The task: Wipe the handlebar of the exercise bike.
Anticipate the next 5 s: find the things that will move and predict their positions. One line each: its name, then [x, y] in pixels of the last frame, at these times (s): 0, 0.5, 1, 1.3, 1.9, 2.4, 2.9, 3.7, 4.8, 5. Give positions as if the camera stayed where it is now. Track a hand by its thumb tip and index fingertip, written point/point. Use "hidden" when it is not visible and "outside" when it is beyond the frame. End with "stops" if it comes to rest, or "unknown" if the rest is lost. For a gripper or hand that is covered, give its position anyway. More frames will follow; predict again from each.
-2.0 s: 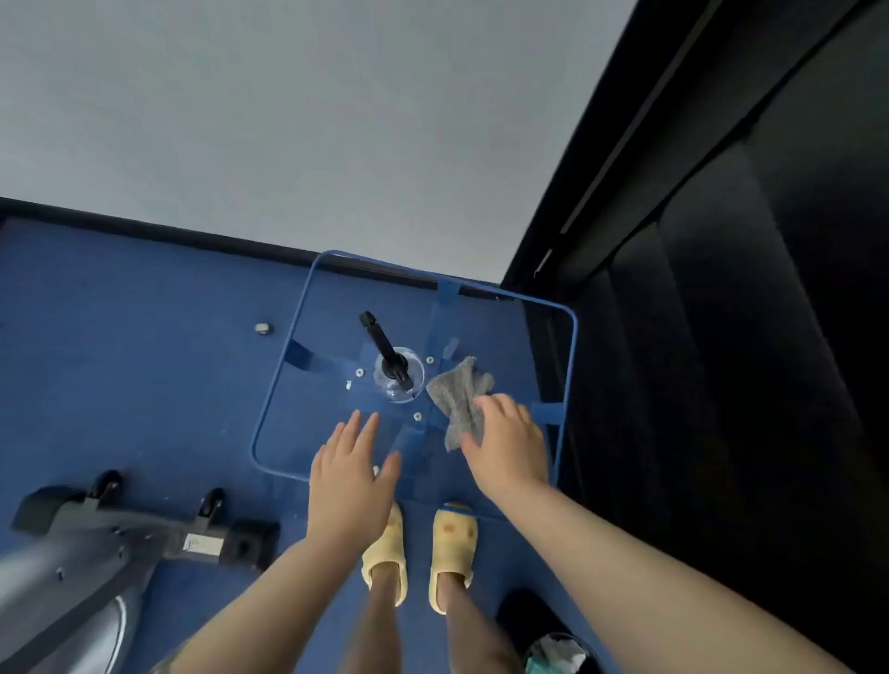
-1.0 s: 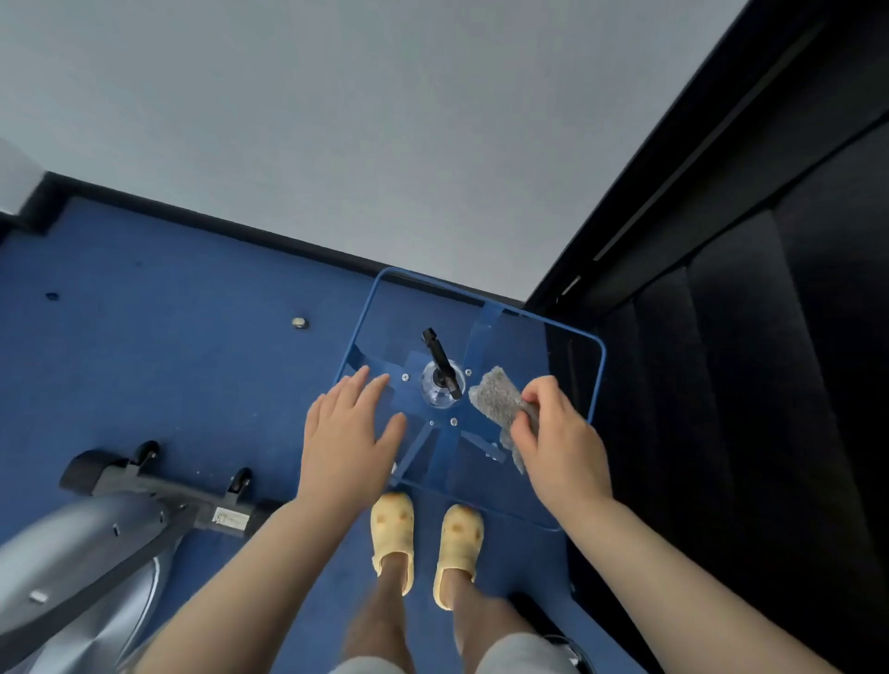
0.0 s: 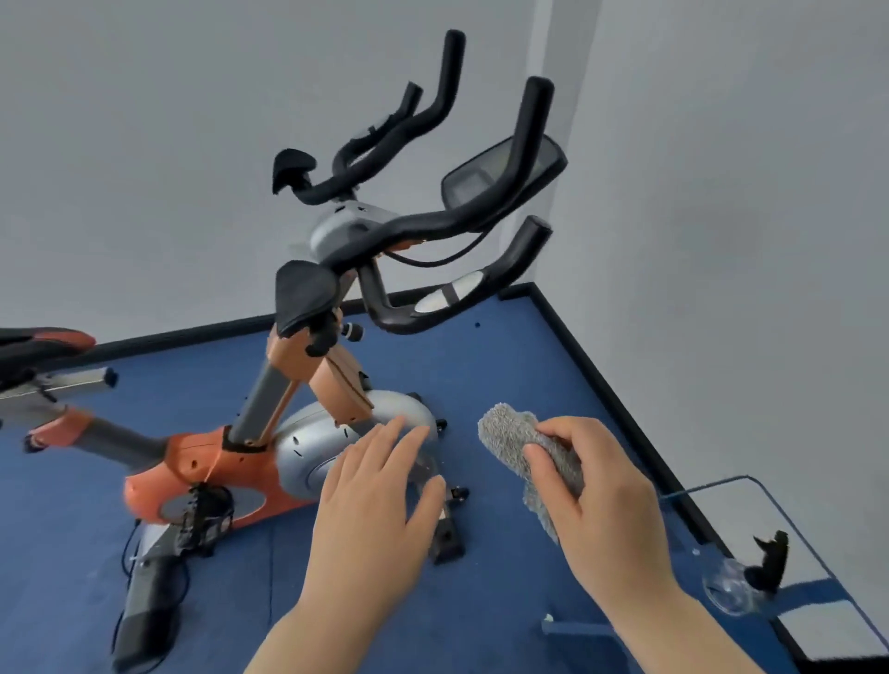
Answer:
gray cleaning cloth: [528, 450] [282, 422] [288, 307] [288, 264] [298, 282] [287, 280] [280, 265] [276, 295] [289, 282] [275, 287]
left hand: [439, 473]/[428, 413] [167, 426]/[189, 363] [199, 313]/[224, 277] [225, 283]/[250, 252] [247, 274]/[273, 248] [248, 275]/[272, 251] [244, 275]/[267, 254] [247, 279]/[266, 258] [267, 268]/[283, 260] [264, 268]/[280, 259]
right hand: [535, 451]/[538, 435] [283, 415]/[302, 402] [289, 296]/[302, 285] [289, 259]/[297, 250] [297, 288]/[301, 284] [289, 285]/[289, 279] [277, 271]/[282, 266] [255, 319]/[261, 314] [283, 295]/[284, 294] [284, 276]/[283, 269]

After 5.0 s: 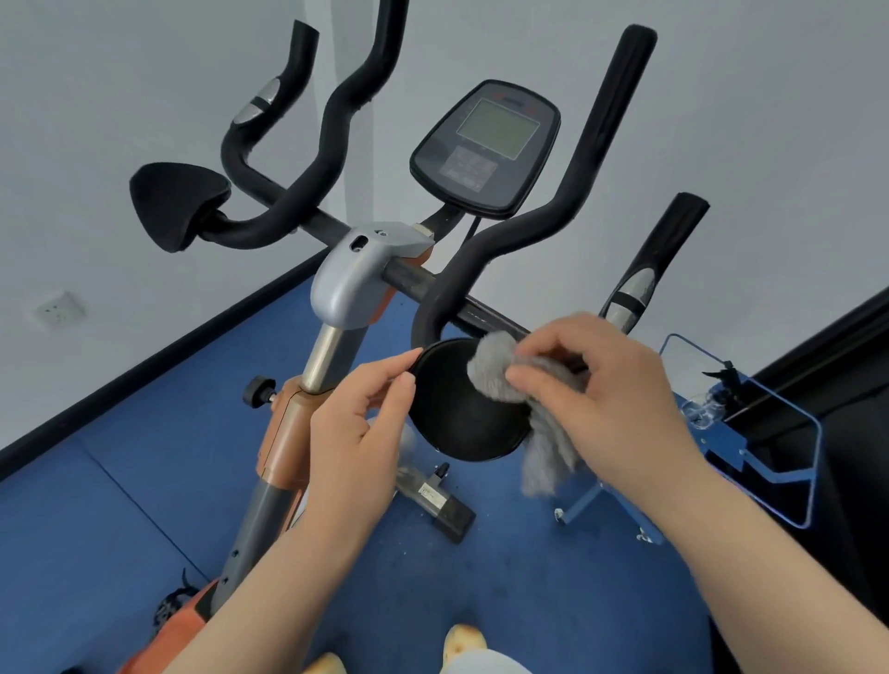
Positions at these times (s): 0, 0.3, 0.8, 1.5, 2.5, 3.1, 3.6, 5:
gray cleaning cloth: [525, 397] [528, 430] [480, 378] [489, 415] [465, 409] [481, 368] [526, 394] [513, 334]
left hand: [404, 376]/[426, 353] [408, 389]/[424, 366] [397, 391]/[426, 370] [388, 395]/[425, 376] [378, 405]/[415, 390] [421, 372]/[431, 344] [432, 388]/[439, 347] [459, 338]/[466, 334]
right hand: [510, 375]/[512, 367] [518, 415]/[513, 407] [452, 427]/[454, 422] [497, 453]/[488, 453] [444, 435]/[451, 436] [465, 370]/[468, 353] [508, 379]/[502, 357] [500, 330]/[488, 308]

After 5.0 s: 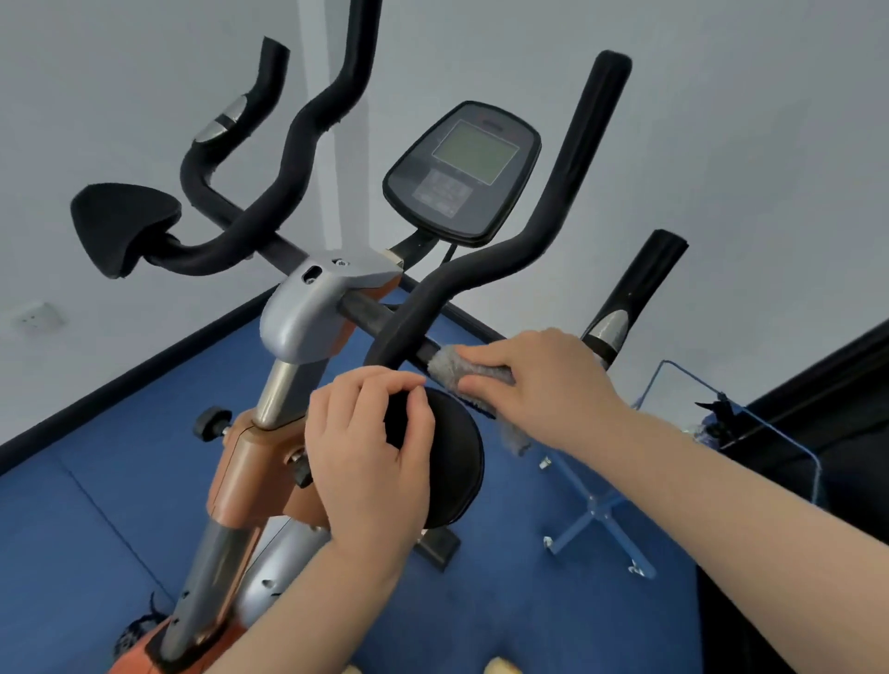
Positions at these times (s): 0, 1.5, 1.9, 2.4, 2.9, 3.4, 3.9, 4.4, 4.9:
gray cleaning cloth: [472, 379] [530, 501] [494, 490] [475, 471] [483, 469] [604, 386] [638, 313] [670, 264] [588, 341]
left hand: [408, 387]/[416, 382] [427, 380]/[436, 372] [423, 381]/[436, 375] [423, 382]/[436, 378] [421, 384]/[434, 379] [522, 362]/[536, 354] [513, 372]/[528, 370] [512, 371]/[526, 371] [498, 356]/[515, 351]
right hand: [458, 375]/[447, 349] [527, 464]/[496, 451] [491, 446]/[470, 438] [469, 420]/[463, 412] [472, 418]/[471, 416] [602, 357]/[616, 349] [639, 291]/[661, 270] [658, 244]/[657, 219] [561, 355]/[558, 364]

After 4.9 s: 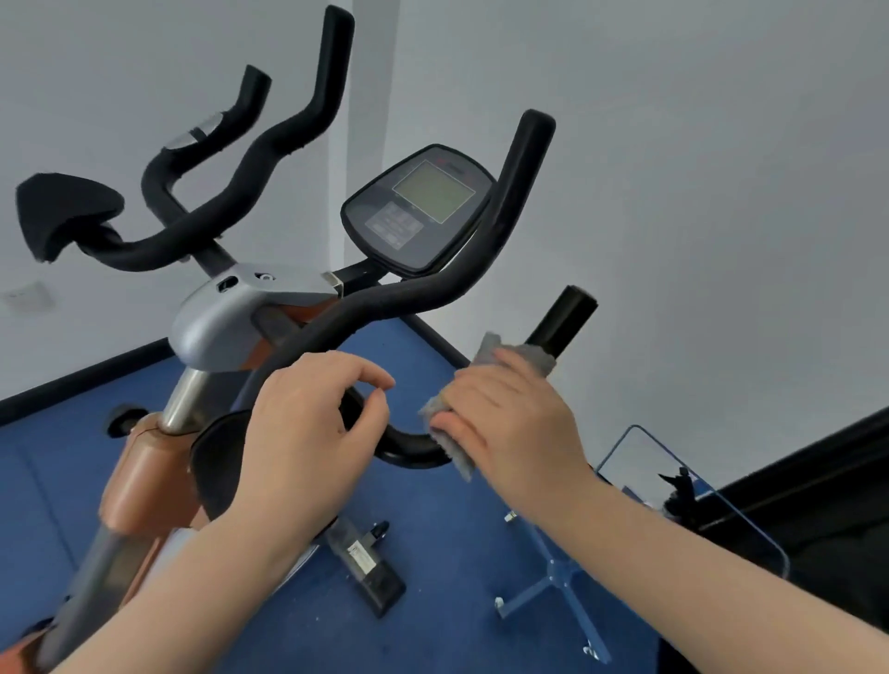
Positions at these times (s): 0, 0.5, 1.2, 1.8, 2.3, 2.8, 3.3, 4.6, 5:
gray cleaning cloth: [479, 389] [438, 422] [354, 418] [477, 401] [526, 282] [250, 335] [293, 350] [328, 306] [448, 247]
left hand: [375, 391]/[392, 388] [274, 396]/[280, 379] [267, 400]/[280, 387] [272, 395]/[284, 386] [274, 397]/[282, 391] [226, 400]/[218, 402] [223, 397]/[236, 381] [295, 339]/[311, 322] [376, 288]/[390, 273]
right hand: [444, 399]/[450, 409] [393, 457]/[420, 426] [347, 422]/[381, 420] [474, 393]/[476, 375] [537, 252]/[557, 297] [245, 334]/[245, 313] [306, 351]/[274, 340] [348, 315]/[333, 307] [450, 243]/[447, 246]

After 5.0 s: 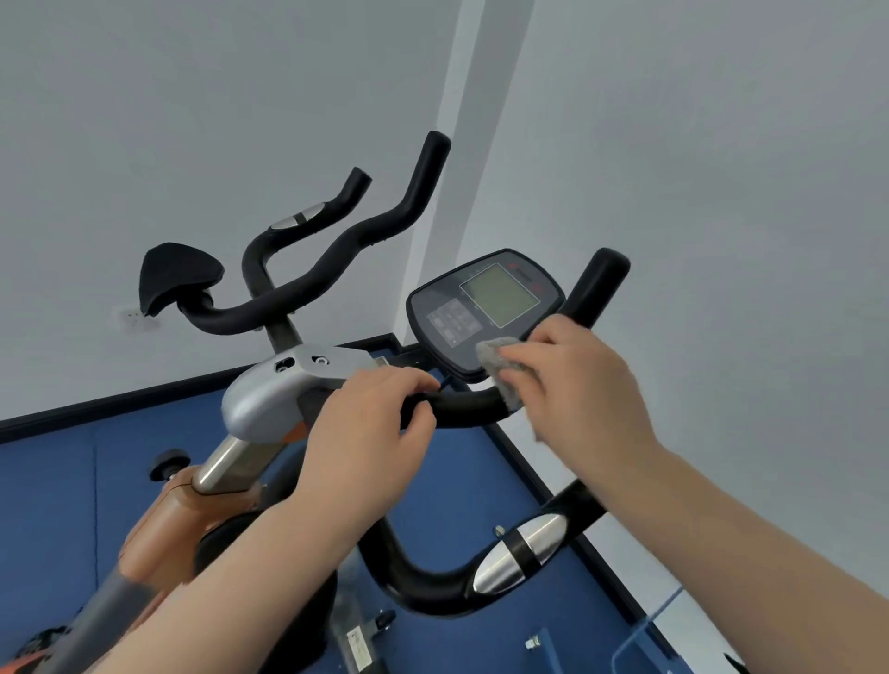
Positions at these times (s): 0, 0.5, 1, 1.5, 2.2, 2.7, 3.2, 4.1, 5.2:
gray cleaning cloth: [504, 367] [556, 336] [609, 269] [634, 301] [580, 335] [476, 438] [584, 229] [524, 339] [369, 417]
left hand: [424, 399]/[441, 384] [442, 405]/[460, 393] [442, 400]/[462, 395] [444, 399]/[463, 396] [389, 411]/[420, 395] [336, 457]/[364, 409] [385, 441]/[402, 377] [366, 445]/[385, 384] [260, 484]/[284, 464]
right hand: [507, 364]/[504, 364] [617, 321]/[579, 320] [607, 240]/[597, 212] [631, 266]/[613, 266] [595, 321]/[584, 313] [501, 419]/[477, 431] [606, 267]/[591, 233] [550, 372]/[525, 348] [363, 418]/[361, 401]

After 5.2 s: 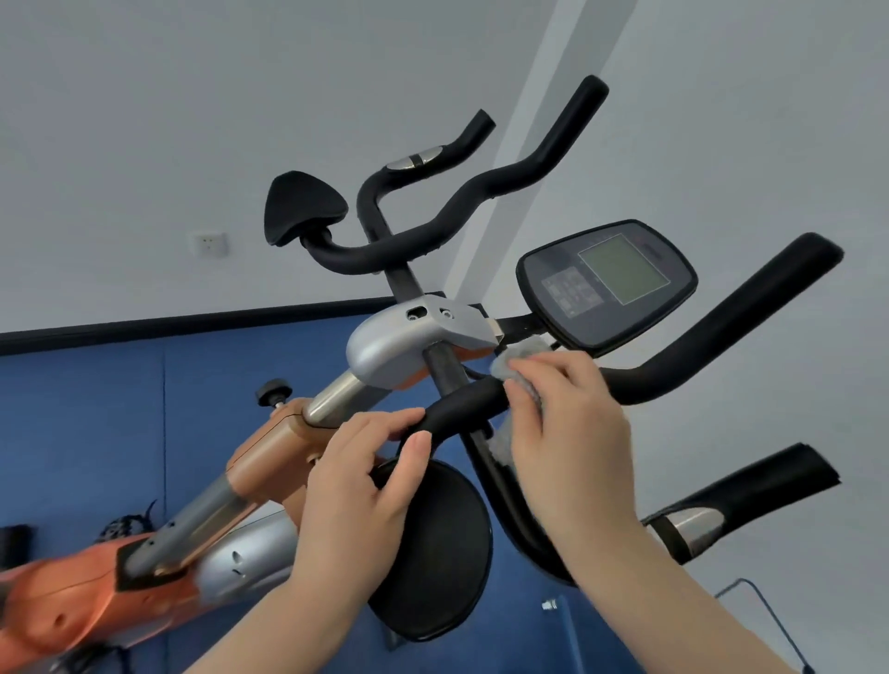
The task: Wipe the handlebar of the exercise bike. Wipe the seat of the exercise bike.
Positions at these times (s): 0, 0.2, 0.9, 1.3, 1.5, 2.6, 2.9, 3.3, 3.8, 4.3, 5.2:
gray cleaning cloth: [517, 382] [454, 416] [502, 368] [471, 377] [455, 368] [441, 358] [437, 367] [459, 355] [581, 509] outside hidden
left hand: [420, 434]/[437, 417] [385, 431]/[411, 426] [449, 429]/[453, 404] [442, 428]/[445, 412] [440, 428]/[442, 412] [438, 440]/[428, 418] [439, 439]/[425, 417] [449, 440]/[433, 421] [413, 452]/[416, 432] outside/[319, 673] unknown
right hand: [513, 382]/[507, 364] [447, 407]/[423, 400] [498, 318]/[483, 304] [452, 367]/[448, 342] [431, 349]/[437, 332] [434, 344]/[442, 323] [419, 361]/[425, 334] [451, 337]/[460, 313] [579, 482]/[596, 456] outside unknown

